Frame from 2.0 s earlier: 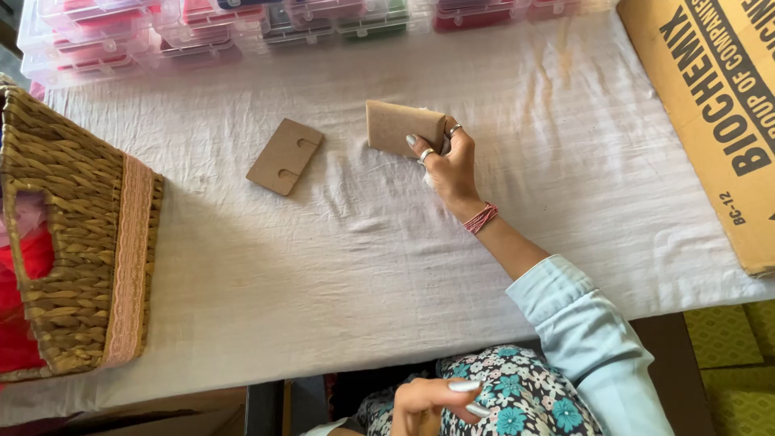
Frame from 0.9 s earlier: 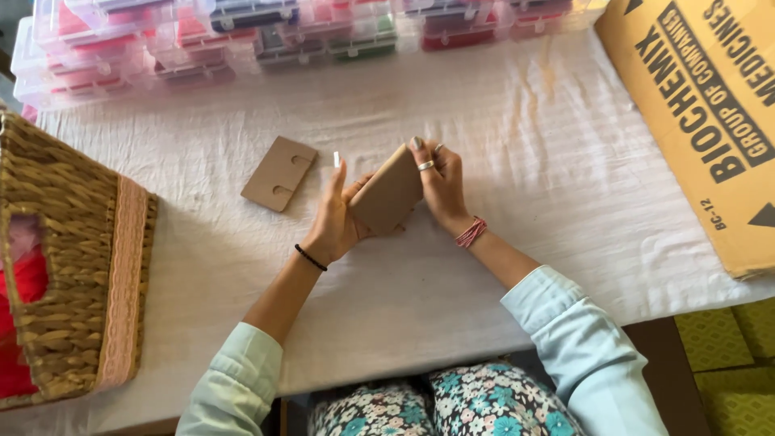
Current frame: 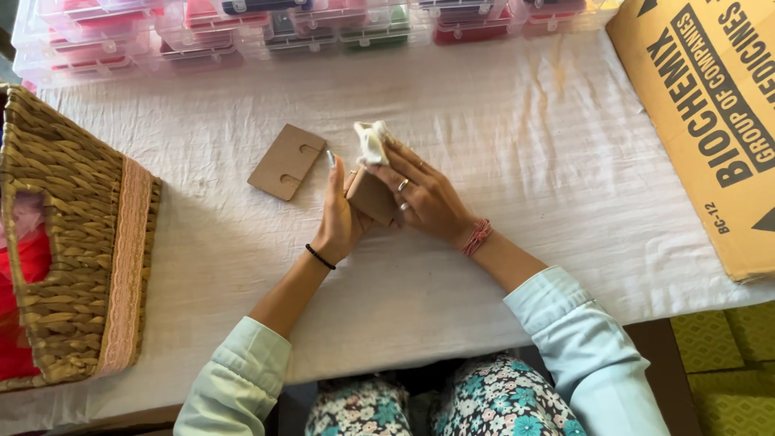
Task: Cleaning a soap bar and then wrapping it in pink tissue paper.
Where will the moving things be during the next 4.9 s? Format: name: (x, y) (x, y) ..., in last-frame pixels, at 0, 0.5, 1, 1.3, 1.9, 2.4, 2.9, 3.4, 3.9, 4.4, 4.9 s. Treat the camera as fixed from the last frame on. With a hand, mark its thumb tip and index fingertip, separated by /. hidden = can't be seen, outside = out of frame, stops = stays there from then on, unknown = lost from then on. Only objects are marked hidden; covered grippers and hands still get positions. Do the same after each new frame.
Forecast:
plain tan rectangular bar: (383, 183) (377, 180) (378, 182) (380, 176) (377, 183) (373, 186) (370, 189) (370, 190) (379, 173) (379, 166) (381, 163)
small white wiping cloth: (373, 144) (385, 138) (395, 134) (363, 157) (385, 141) (384, 138) (384, 142) (373, 150) (355, 170) stops
left hand: (333, 161)/(386, 169) (328, 159)/(385, 174) (336, 167)/(357, 159) (329, 162)/(373, 162) (328, 164)/(376, 171) (327, 167)/(377, 173) (318, 168)/(370, 164) (320, 168)/(369, 160) (320, 172)/(363, 161) (318, 171)/(370, 163) (322, 169)/(369, 161)
right hand: (393, 183)/(368, 161) (400, 186)/(384, 158) (402, 177)/(387, 151) (379, 201)/(368, 184) (392, 178)/(380, 146) (377, 193)/(379, 148) (372, 219)/(370, 158) (367, 237)/(364, 176) (363, 249)/(350, 196) (352, 262)/(342, 197) (361, 251)/(345, 197)

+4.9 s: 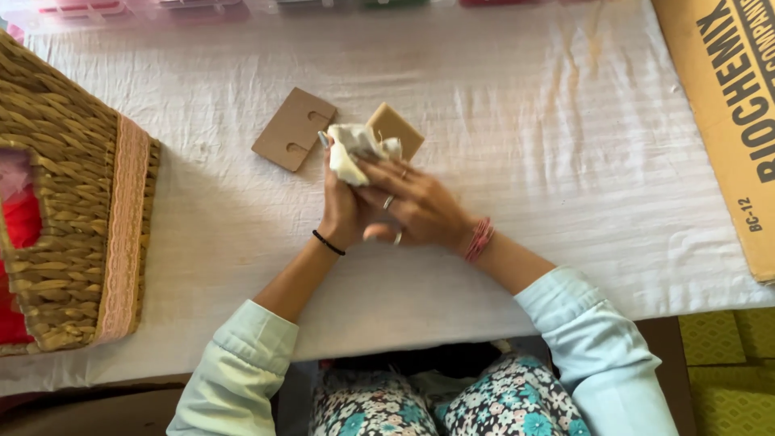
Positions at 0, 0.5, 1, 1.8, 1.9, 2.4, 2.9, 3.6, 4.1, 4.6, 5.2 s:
plain tan rectangular bar: (389, 140) (385, 142) (380, 164) (400, 160) (386, 146) (382, 147) (394, 157) (360, 130) (394, 152) (378, 145) (376, 147)
small white wiping cloth: (357, 150) (357, 128) (369, 120) (438, 116) (438, 109) (415, 125) (422, 128) (414, 155) (420, 119) (402, 112) (388, 107)
left hand: (326, 144)/(375, 138) (325, 143)/(366, 137) (348, 149)/(372, 140) (385, 164)/(383, 144) (373, 154)/(368, 140) (372, 154)/(365, 133) (385, 163)/(376, 143) (361, 143)/(347, 134) (381, 160)/(380, 144) (379, 165)/(376, 137) (333, 132)/(379, 122)
right hand: (366, 234)/(350, 176) (367, 216)/(351, 162) (373, 193)/(367, 136) (446, 121)/(437, 95) (445, 121)/(434, 94) (416, 148)/(404, 111) (426, 145)/(417, 107) (402, 156)/(396, 121) (430, 142)/(414, 122) (415, 148)/(399, 119) (373, 185)/(366, 142)

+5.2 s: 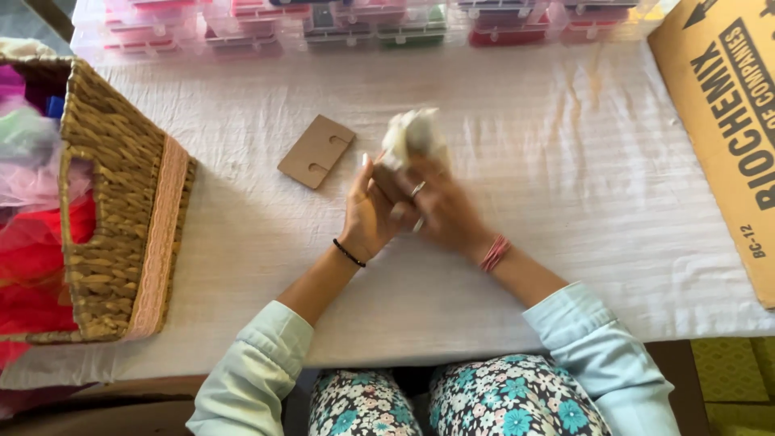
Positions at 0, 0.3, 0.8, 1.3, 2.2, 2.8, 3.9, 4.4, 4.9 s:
plain tan rectangular bar: (401, 172) (406, 172) (423, 173) (397, 155) (327, 150) (415, 188) (404, 179) (420, 186) (417, 188)
brown rectangular piece with two notches: (316, 151) (316, 151) (316, 151) (316, 151) (379, 177) (420, 193) (430, 186) (424, 190) (421, 192)
small white wiping cloth: (414, 137) (422, 121) (465, 172) (391, 174) (464, 139) stops
left hand: (364, 157)/(405, 149) (360, 157)/(398, 144) (432, 201)/(403, 144) (368, 168)/(411, 160) (345, 167)/(307, 128) (421, 216)/(407, 162) (426, 209)/(389, 156) (405, 216)/(417, 151) (401, 217)/(416, 158)
right hand: (397, 206)/(392, 167) (408, 181)/(413, 142) (443, 160)/(446, 139) (401, 213)/(383, 181) (469, 157)/(465, 144) (479, 150)/(477, 133) stops

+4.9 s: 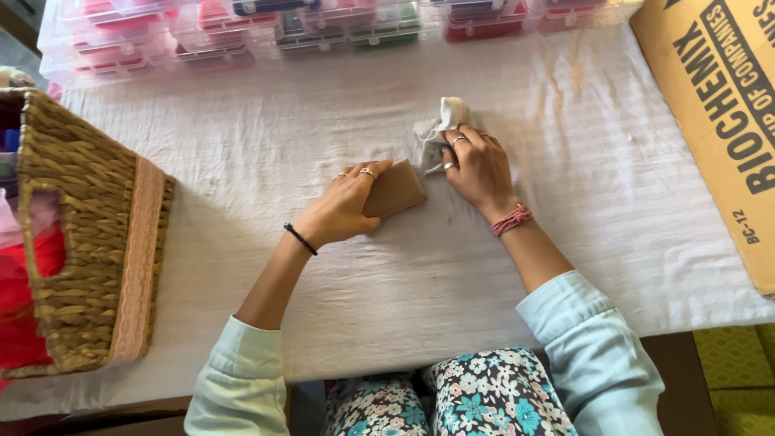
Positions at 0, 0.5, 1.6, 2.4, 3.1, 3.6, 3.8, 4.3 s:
plain tan rectangular bar: (390, 191) (388, 162) (372, 157) (417, 192) (375, 164) (399, 169) (410, 184) (420, 199)
brown rectangular piece with two notches: (392, 195) (393, 167) (365, 157) (376, 161) (386, 166) (398, 154) (408, 172) (415, 191)
small white wiping cloth: (440, 134) (453, 116) (347, 174) (417, 147) (409, 147) (426, 142) (420, 146) (422, 156)
left hand: (375, 222)/(386, 161) (396, 195)/(379, 144) (342, 170)/(384, 160) (430, 231)/(411, 161) (392, 180)/(334, 137) (334, 150)/(368, 159) (364, 161)/(392, 173) (396, 186)/(421, 197)
right hand: (447, 150)/(446, 133) (451, 144)/(447, 113) (354, 252)/(342, 203) (425, 175)/(411, 151) (420, 171)/(417, 147) (429, 177)/(421, 146) (444, 183)/(427, 159) (455, 185)/(434, 168)

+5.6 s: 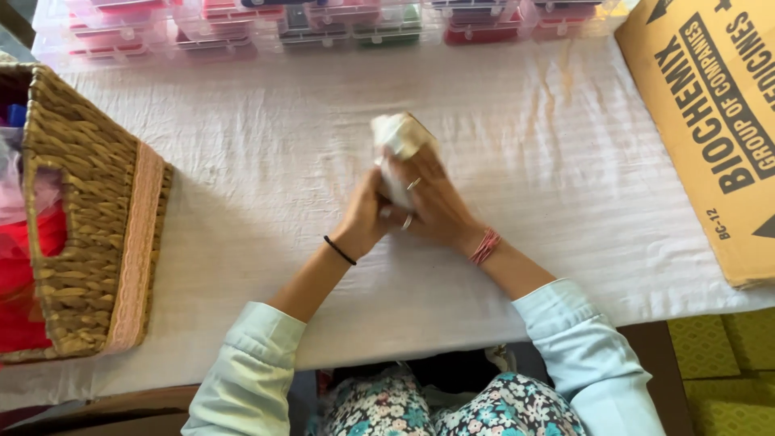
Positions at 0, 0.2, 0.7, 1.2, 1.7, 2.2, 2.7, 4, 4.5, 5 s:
plain tan rectangular bar: (406, 167) (406, 180) (427, 182) (425, 202) (391, 171) (347, 153) (389, 179) (406, 179) (409, 180) (400, 174)
brown rectangular piece with two notches: hidden hidden (420, 174) (396, 167) (375, 160) (355, 153) (404, 191) hidden hidden hidden
small white wiping cloth: (398, 147) (414, 165) (458, 144) (448, 164) (408, 141) (437, 159) (410, 163) (420, 182) (419, 157) (429, 151)
left hand: (377, 173)/(399, 177) (394, 169)/(419, 176) (403, 176)/(434, 176) (423, 197)/(421, 180) (380, 169)/(381, 154) (339, 150)/(357, 153) (396, 169)/(396, 157) (400, 172)/(407, 171) (388, 169)/(393, 165) (375, 165)/(395, 170)
right hand: (385, 212)/(386, 150) (392, 211)/(409, 128) (461, 133)/(450, 130) (447, 141)/(445, 170) (420, 169)/(417, 144) (457, 148)/(446, 143) (420, 187)/(414, 152) (394, 223)/(417, 160) (436, 166)/(420, 147) (438, 155)/(431, 135)

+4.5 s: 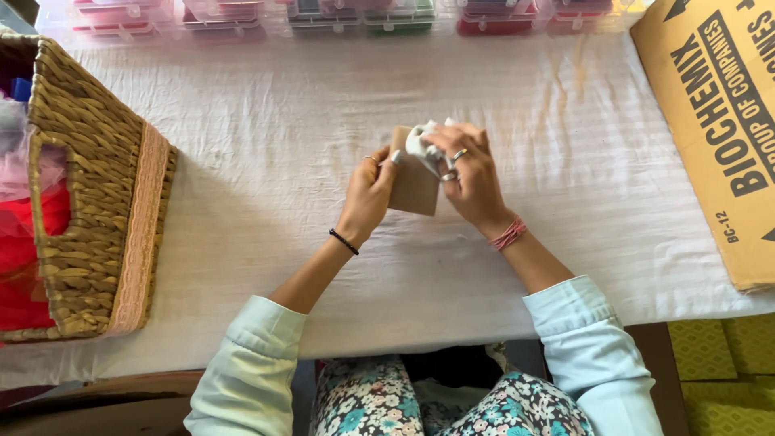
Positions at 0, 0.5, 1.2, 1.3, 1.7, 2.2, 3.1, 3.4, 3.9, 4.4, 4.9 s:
plain tan rectangular bar: (414, 171) (406, 164) (401, 168) (406, 169) (394, 167) (367, 150) (407, 177) (416, 170) (434, 149) (419, 169) (415, 169)
brown rectangular piece with two notches: hidden hidden (409, 171) (413, 173) (403, 173) (378, 157) (417, 177) (424, 171) (441, 152) (415, 168) (413, 168)
small white wiping cloth: (429, 145) (437, 140) (440, 148) (441, 152) (420, 166) (445, 144) (478, 141) stops
left hand: (393, 159)/(399, 155) (380, 154)/(400, 160) (391, 158)/(414, 176) (407, 168)/(417, 182) (399, 168)/(410, 190) (368, 145)/(391, 146) (412, 182)/(436, 181) (404, 166)/(407, 161) (383, 155)/(370, 147) (388, 164)/(371, 143) outside
right hand: (443, 157)/(428, 136) (446, 145)/(439, 124) (446, 150)/(443, 128) (443, 153)/(442, 131) (423, 179)/(417, 155) (452, 149)/(447, 116) (402, 235)/(421, 127) (411, 221)/(422, 121) (412, 191)/(456, 99) (404, 208)/(418, 130) (401, 204)/(414, 127)

